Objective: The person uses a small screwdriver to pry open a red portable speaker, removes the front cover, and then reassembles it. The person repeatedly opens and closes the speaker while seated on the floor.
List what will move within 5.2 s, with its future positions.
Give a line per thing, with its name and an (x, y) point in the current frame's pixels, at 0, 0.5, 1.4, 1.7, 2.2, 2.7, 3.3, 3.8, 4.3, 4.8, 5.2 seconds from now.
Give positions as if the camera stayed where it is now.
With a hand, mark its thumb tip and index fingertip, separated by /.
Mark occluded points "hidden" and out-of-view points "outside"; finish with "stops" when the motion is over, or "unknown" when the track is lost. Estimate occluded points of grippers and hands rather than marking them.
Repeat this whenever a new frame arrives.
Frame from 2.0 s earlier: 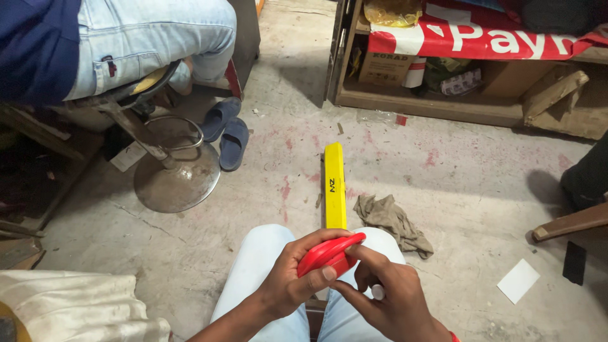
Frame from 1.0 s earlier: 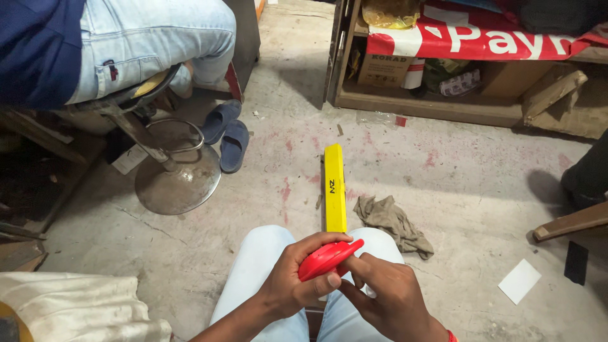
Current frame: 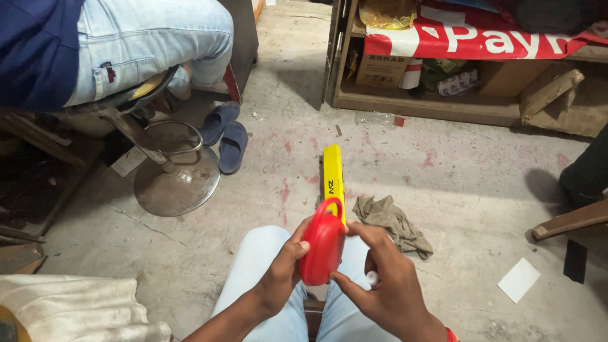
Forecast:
red portable speaker: (322, 247) (327, 242) (324, 237) (343, 269) (340, 246) (339, 248) (336, 242) (339, 238) (333, 239) (335, 242) (340, 245)
red speaker front cover: (335, 249) (338, 243) (333, 239) (353, 277) (338, 255) (343, 259) hidden hidden hidden hidden hidden
small red and white screwdriver: (371, 278) (370, 276) (376, 268) (386, 269) (394, 264) (394, 266) (391, 261) (391, 265) (385, 278) (386, 277) (390, 266)
left hand: (304, 241)/(330, 220) (339, 288)/(323, 205) (339, 279)/(316, 197) (333, 312)/(357, 229) (336, 261)/(340, 242) (337, 262)/(338, 257) (335, 258)/(334, 252) (349, 278)/(311, 200) (349, 277)/(314, 210) (352, 281)/(318, 215) (353, 281)/(322, 218)
right hand: (333, 277)/(350, 222) (334, 287)/(345, 218) (347, 276)/(343, 226) (356, 274)/(361, 210) (363, 253)/(361, 240) (364, 255)/(364, 251) (359, 248)/(377, 205) (362, 254)/(369, 209) (364, 251)/(355, 234) (367, 247)/(359, 239) (359, 259)/(367, 225)

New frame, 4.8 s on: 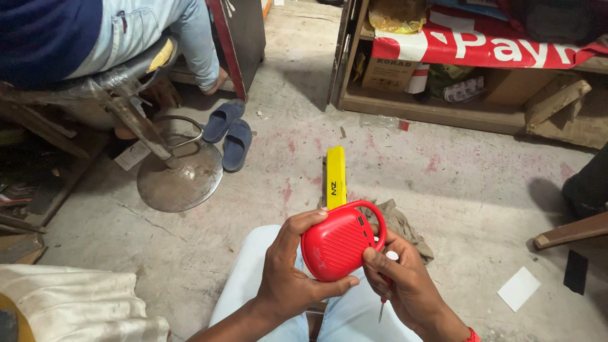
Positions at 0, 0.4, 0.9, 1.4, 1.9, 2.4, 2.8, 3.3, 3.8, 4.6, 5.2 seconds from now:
red portable speaker: (338, 243) (343, 246) (339, 265) (342, 264) (341, 260) (323, 242) (320, 240) (315, 255) (306, 251) (326, 266) (326, 266)
red speaker front cover: hidden hidden hidden hidden hidden hidden hidden hidden (317, 253) (332, 268) (331, 269)
small red and white screwdriver: (388, 280) (392, 269) (384, 274) (381, 275) (383, 274) (394, 265) (399, 257) (388, 252) (369, 254) (355, 273) (360, 278)
left hand: (354, 283)/(322, 216) (355, 283)/(326, 219) (351, 277)/(334, 237) (358, 282)/(332, 241) (356, 280)/(337, 237) (322, 241)/(319, 222) (311, 232)/(318, 219) (292, 218)/(321, 229) (298, 217)/(321, 244) (312, 234)/(345, 241) (317, 230)/(346, 245)
right hand: (370, 249)/(362, 241) (361, 261)/(370, 227) (367, 258)/(353, 239) (366, 266)/(362, 235) (364, 261)/(355, 230) (405, 249)/(401, 224) (409, 222)/(393, 217) (399, 230)/(391, 215) (387, 228)/(379, 225) (315, 315)/(335, 219) (324, 310)/(335, 227)

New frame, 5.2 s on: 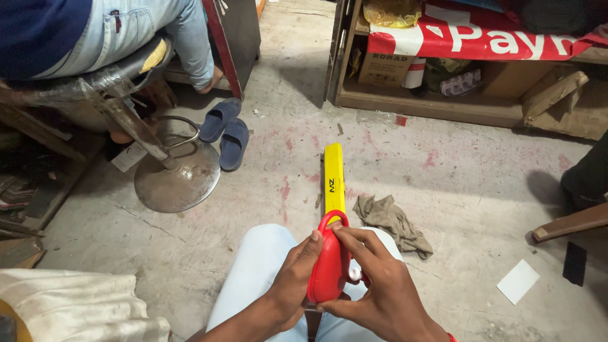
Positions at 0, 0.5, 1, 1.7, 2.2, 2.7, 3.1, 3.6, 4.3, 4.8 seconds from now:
red portable speaker: (324, 264) (328, 270) (328, 254) (329, 260) (313, 249) (313, 244) (303, 245) (308, 245) (311, 246) (303, 239)
red speaker front cover: (329, 267) (330, 273) (339, 256) (340, 261) (317, 250) (314, 242) (303, 243) (309, 244) (314, 244) (307, 238)
small red and white screwdriver: (358, 276) (393, 269) (365, 270) (368, 272) (379, 264) (398, 258) (388, 248) (371, 282) (365, 285) (357, 289)
left hand: (314, 228)/(344, 243) (313, 235)/(352, 241) (321, 252)/(331, 213) (329, 255)/(337, 221) (287, 217)/(333, 222) (288, 221)/(333, 233) (280, 216)/(342, 246) (279, 221)/(336, 245) (290, 228)/(333, 242) (286, 223)/(304, 221)
right hand: (322, 308)/(332, 224) (337, 274)/(347, 227) (326, 282)/(346, 225) (329, 284)/(337, 226) (340, 269)/(353, 222) (387, 231)/(369, 229) (408, 242)/(381, 246) (359, 286)/(354, 279) (349, 284)/(347, 280) (338, 285)/(336, 280)

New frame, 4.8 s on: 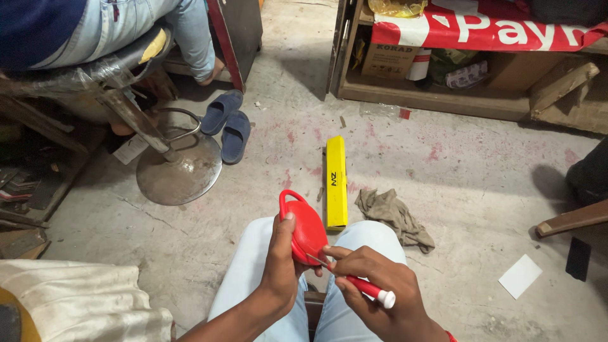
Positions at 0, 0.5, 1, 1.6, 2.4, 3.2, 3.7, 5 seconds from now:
red portable speaker: (304, 232) (301, 228) (305, 231) (301, 227) (300, 227) (300, 229) (296, 226) (317, 242)
red speaker front cover: (309, 231) (305, 226) (311, 229) (307, 223) (307, 223) (308, 224) (304, 222) (319, 248)
small red and white screwdriver: (358, 282) (357, 282) (373, 251) (366, 273) (370, 255) (367, 263) (342, 298) (407, 249)
left hand: (287, 216)/(305, 214) (284, 212)/(298, 211) (296, 219)/(301, 211) (303, 218)/(298, 213) (296, 213)/(295, 212) (302, 218)/(297, 218) (297, 213)/(291, 214) (278, 215)/(334, 222)
right hand: (338, 278)/(337, 273) (341, 278)/(339, 271) (365, 249)/(356, 252) (347, 268)/(346, 258) (355, 255)/(346, 249) (346, 263)/(341, 251) (326, 287)/(325, 265) (395, 244)/(382, 234)

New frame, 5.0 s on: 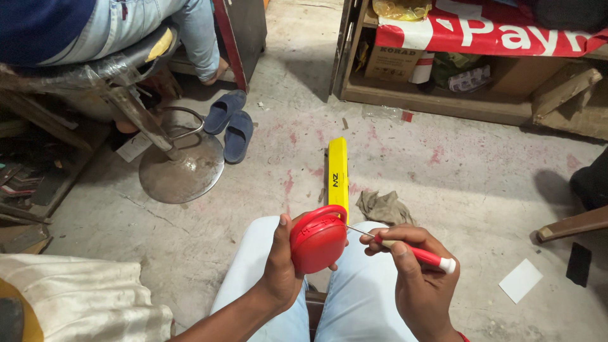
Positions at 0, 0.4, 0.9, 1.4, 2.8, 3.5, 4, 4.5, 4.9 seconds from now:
red portable speaker: (318, 241) (316, 244) (313, 249) (317, 244) (327, 255) (333, 241) (337, 242) stops
red speaker front cover: (320, 248) (318, 253) (315, 259) (318, 254) (330, 266) (339, 243) (346, 245) (350, 245) (351, 245)
small red and white screwdriver: (409, 250) (411, 257) (393, 286) (391, 276) (392, 245) (380, 248) (379, 245) (385, 243) (384, 244)
left hand: (281, 214)/(335, 223) (268, 217)/(336, 228) (260, 217)/(341, 240) (267, 227)/(338, 229) (321, 259)/(344, 245) (306, 221)/(352, 219) (322, 249)/(344, 215) (326, 252)/(340, 215) (329, 253)/(345, 216)
right hand: (397, 245)/(384, 235) (392, 250)/(386, 241) (373, 278)/(371, 260) (371, 263)/(366, 253) (386, 233)/(381, 247) (336, 274)/(359, 227) (334, 273)/(357, 226) (343, 272)/(364, 223) (341, 274)/(362, 227)

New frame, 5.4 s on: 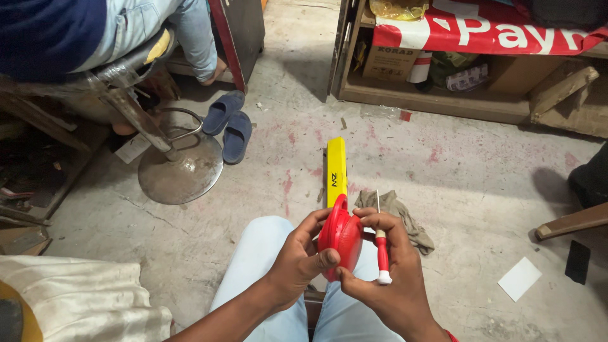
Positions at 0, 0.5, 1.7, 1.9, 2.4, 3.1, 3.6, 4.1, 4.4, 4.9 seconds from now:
red portable speaker: (338, 240) (330, 244) (325, 249) (324, 248) (318, 240) (312, 235) (314, 232) (312, 233) (316, 238) (318, 241)
red speaker front cover: (350, 243) (335, 247) (331, 252) (333, 251) (350, 237) (345, 241) (347, 233) (343, 234) (347, 238) (349, 237)
small red and white screwdriver: (382, 243) (374, 245) (353, 250) (356, 247) (365, 240) (377, 229) (383, 225) (395, 238) (358, 281) (352, 281)
left hand: (331, 254)/(338, 212) (315, 220)/(344, 228) (316, 212)/(351, 235) (317, 212)/(348, 234) (298, 202)/(345, 221) (275, 199)/(335, 207) (282, 195)/(338, 215) (275, 197)/(330, 214) (281, 200)/(335, 226) (284, 204)/(334, 220)
right hand: (340, 273)/(361, 225) (333, 271)/(356, 222) (331, 292)/(335, 226) (333, 291)/(336, 227) (335, 275)/(357, 210) (355, 254)/(365, 203) (378, 240)/(381, 198) (376, 245)/(367, 237) (336, 285)/(345, 272) (332, 282)/(334, 275)

